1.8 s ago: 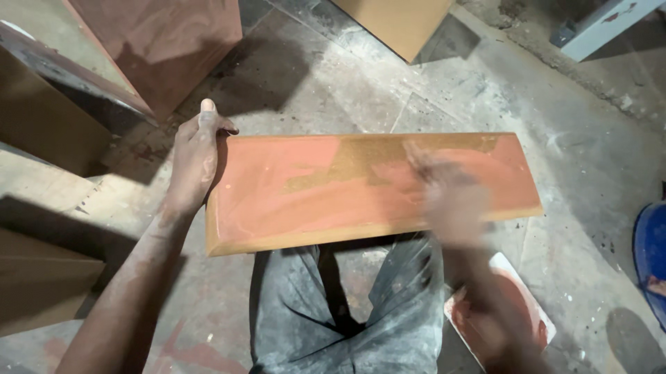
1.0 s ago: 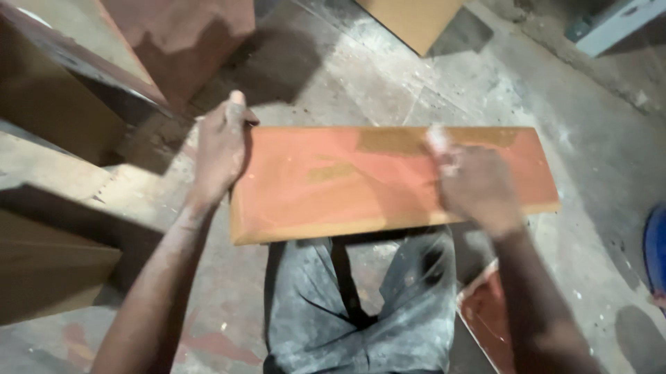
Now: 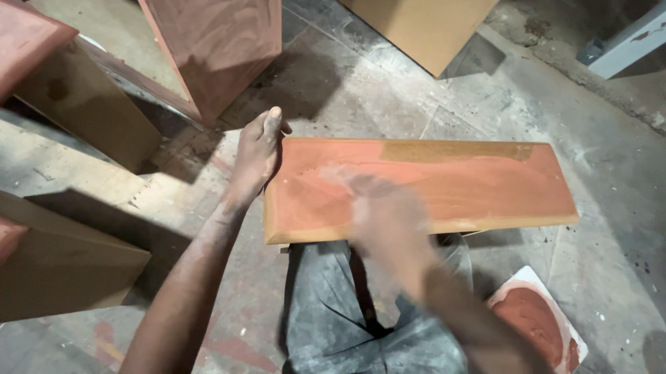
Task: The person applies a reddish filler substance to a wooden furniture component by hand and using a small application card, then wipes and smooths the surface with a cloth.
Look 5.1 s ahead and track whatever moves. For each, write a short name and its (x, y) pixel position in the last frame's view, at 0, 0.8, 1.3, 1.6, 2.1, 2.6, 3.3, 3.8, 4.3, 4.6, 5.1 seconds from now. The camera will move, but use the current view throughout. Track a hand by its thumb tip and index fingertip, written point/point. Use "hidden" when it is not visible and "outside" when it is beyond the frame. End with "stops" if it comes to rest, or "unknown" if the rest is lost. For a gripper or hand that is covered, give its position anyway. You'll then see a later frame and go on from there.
filler-stained application card: (339, 177) (345, 200) (365, 238) (524, 188) (413, 202) (414, 173) (417, 149) (412, 167) (422, 147) (409, 168) (532, 145)
wooden drawer with filler-coated front: (418, 188) (416, 189) (417, 192) (409, 193) (411, 195) (407, 193) (422, 191) (424, 195) (422, 192) (420, 197) (406, 200)
left hand: (277, 111)/(285, 135) (283, 123)/(293, 135) (282, 124)/(289, 135) (277, 128)/(286, 140) (278, 128)/(287, 137) (272, 126)/(281, 137) (278, 126)/(284, 139) (277, 135)/(275, 141) (272, 135)/(270, 141) stops
right hand: (360, 203)/(355, 194) (370, 218)/(346, 196) (387, 264)/(370, 230) (536, 208)/(531, 190) (428, 223)/(412, 206) (426, 193)/(406, 171) (417, 164)/(395, 152) (436, 172)/(410, 160) (456, 142)/(421, 136) (433, 159)/(402, 163) (537, 168)/(521, 149)

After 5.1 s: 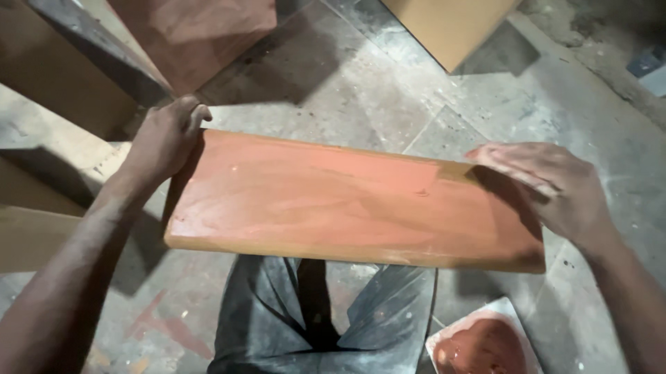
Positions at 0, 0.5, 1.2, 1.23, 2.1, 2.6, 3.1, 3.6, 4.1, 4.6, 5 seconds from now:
filler-stained application card: (502, 164) (462, 206) (339, 147) (314, 146) (340, 189) (304, 180) (456, 171) (470, 180) (481, 175) (332, 175) (502, 175)
wooden drawer with filler-coated front: (356, 202) (346, 197) (360, 192) (360, 192) (366, 200) (363, 199) (352, 204) (343, 205) (350, 199) (359, 195) (338, 192)
left hand: (200, 108)/(203, 114) (202, 106)/(206, 108) (194, 100)/(196, 106) (194, 100)/(196, 106) (190, 109)/(195, 116) (191, 108)/(189, 115) (189, 111)/(186, 115) (187, 109)/(185, 115) (190, 104)/(190, 109) (190, 102)/(193, 110) (183, 96)/(188, 102)
right hand: (502, 192)/(487, 167) (491, 221)/(479, 198) (350, 176)/(348, 168) (332, 184)/(330, 177) (365, 191)/(334, 180) (320, 169)/(298, 177) (470, 166)/(440, 166) (487, 185)/(461, 184) (490, 186)/(461, 180) (344, 164)/(323, 173) (515, 180)/(486, 177)

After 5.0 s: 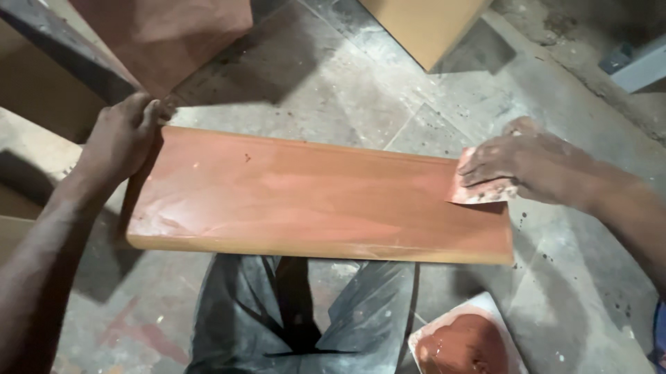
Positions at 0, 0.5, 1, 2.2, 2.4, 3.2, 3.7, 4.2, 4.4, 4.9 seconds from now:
filler-stained application card: (481, 181) (541, 184) outside outside outside outside outside outside outside (570, 288)
wooden drawer with filler-coated front: (323, 197) (317, 194) (362, 183) stops
left hand: (156, 104)/(162, 110) (153, 104)/(154, 107) (420, 372)/(450, 363) outside outside outside outside outside outside (408, 347)/(434, 336)
right hand: (494, 185)/(465, 183) (547, 200)/(519, 188) outside outside outside outside outside outside outside (570, 311)/(571, 290)

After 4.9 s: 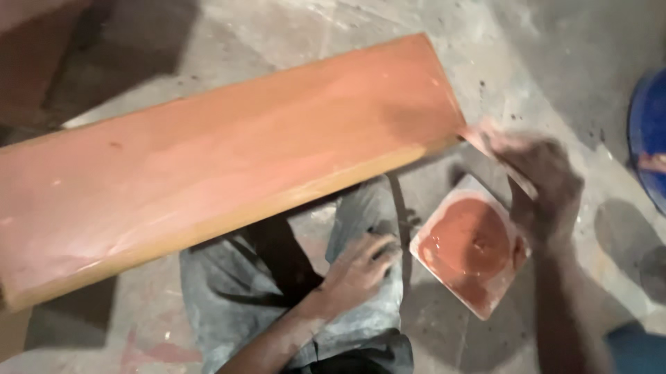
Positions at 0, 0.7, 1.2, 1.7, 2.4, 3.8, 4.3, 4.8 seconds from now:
filler-stained application card: (491, 151) (448, 101) (298, 51) outside (297, 104) (332, 227) (335, 242) (308, 230)
left hand: (379, 270)/(397, 251) (242, 249)/(240, 224) (177, 256)/(162, 222) (194, 268)/(172, 244) (205, 255)/(192, 224) (304, 205)/(306, 207) (304, 204)/(309, 199) (277, 195)/(282, 190)
right hand: (498, 173)/(491, 152) (481, 96)/(442, 80) (298, 56)/(302, 61) (10, 223)/outside (302, 121)/(306, 109) (428, 227)/(422, 177) (378, 228)/(361, 204) (362, 246)/(345, 209)

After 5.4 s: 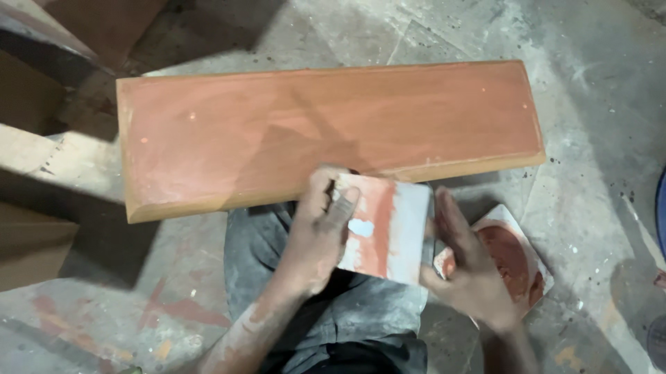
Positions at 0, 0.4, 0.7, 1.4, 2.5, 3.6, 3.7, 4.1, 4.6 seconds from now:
filler-stained application card: (381, 229) (377, 230) (374, 234) (341, 217) (439, 244) (481, 290) (481, 297) (514, 304) (503, 318)
left hand: (354, 188)/(355, 183) (348, 189)/(349, 183) (347, 192)/(350, 188) (310, 183)/(308, 178) (419, 214)/(412, 206) (463, 298)/(454, 296) (463, 324)/(464, 313) (455, 304)/(451, 299) (446, 296)/(444, 292)
right hand: (408, 270)/(434, 206) (415, 254)/(416, 231) (422, 237)/(413, 204) (400, 239)/(393, 209) (510, 293)/(520, 293) (453, 330)/(460, 306) (475, 319)/(477, 307) (518, 310)/(515, 300) (497, 327)/(493, 317)

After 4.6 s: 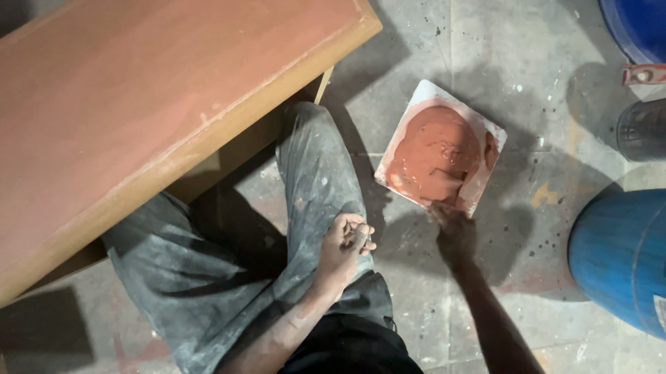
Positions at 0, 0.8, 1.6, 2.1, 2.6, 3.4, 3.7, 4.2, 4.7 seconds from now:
filler-stained application card: (445, 206) (474, 193) (436, 203) (438, 204) (462, 207) (444, 173) (279, 225) (56, 368) outside
left hand: (366, 227)/(364, 223) (364, 220)/(363, 215) (362, 216)/(361, 210) (360, 214)/(359, 208) (355, 213)/(355, 209) (414, 203)/(398, 184) (257, 214)/(260, 204) outside/(17, 302) outside
right hand: (444, 217)/(437, 209) (480, 206)/(480, 199) (431, 212)/(419, 198) (437, 219)/(427, 205) (466, 220)/(459, 210) (451, 193)/(439, 161) (385, 202)/(379, 137) (177, 289)/(123, 302) (60, 324)/outside

